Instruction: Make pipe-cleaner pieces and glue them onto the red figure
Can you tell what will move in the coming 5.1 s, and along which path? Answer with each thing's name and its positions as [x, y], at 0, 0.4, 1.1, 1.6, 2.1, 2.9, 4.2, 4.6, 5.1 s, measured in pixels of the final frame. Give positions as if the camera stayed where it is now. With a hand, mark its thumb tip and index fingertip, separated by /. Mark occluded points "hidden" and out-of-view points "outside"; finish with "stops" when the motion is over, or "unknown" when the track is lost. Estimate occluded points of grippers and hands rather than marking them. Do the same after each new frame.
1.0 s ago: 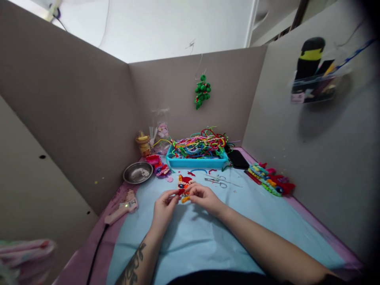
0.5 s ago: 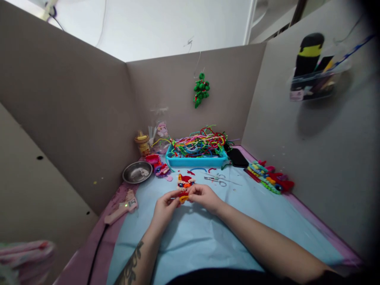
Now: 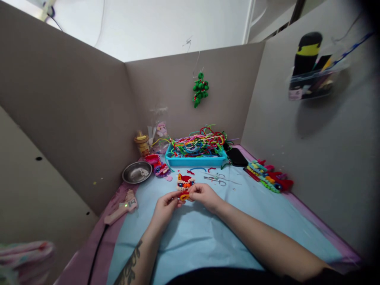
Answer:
right hand: [189, 196]/[191, 197] [191, 196]/[191, 196] [190, 197]/[192, 196] [189, 191]/[193, 189] [187, 192]/[192, 193] [189, 195]/[186, 198] [187, 198]/[187, 202] [189, 194]/[190, 197] [188, 195]/[190, 199]

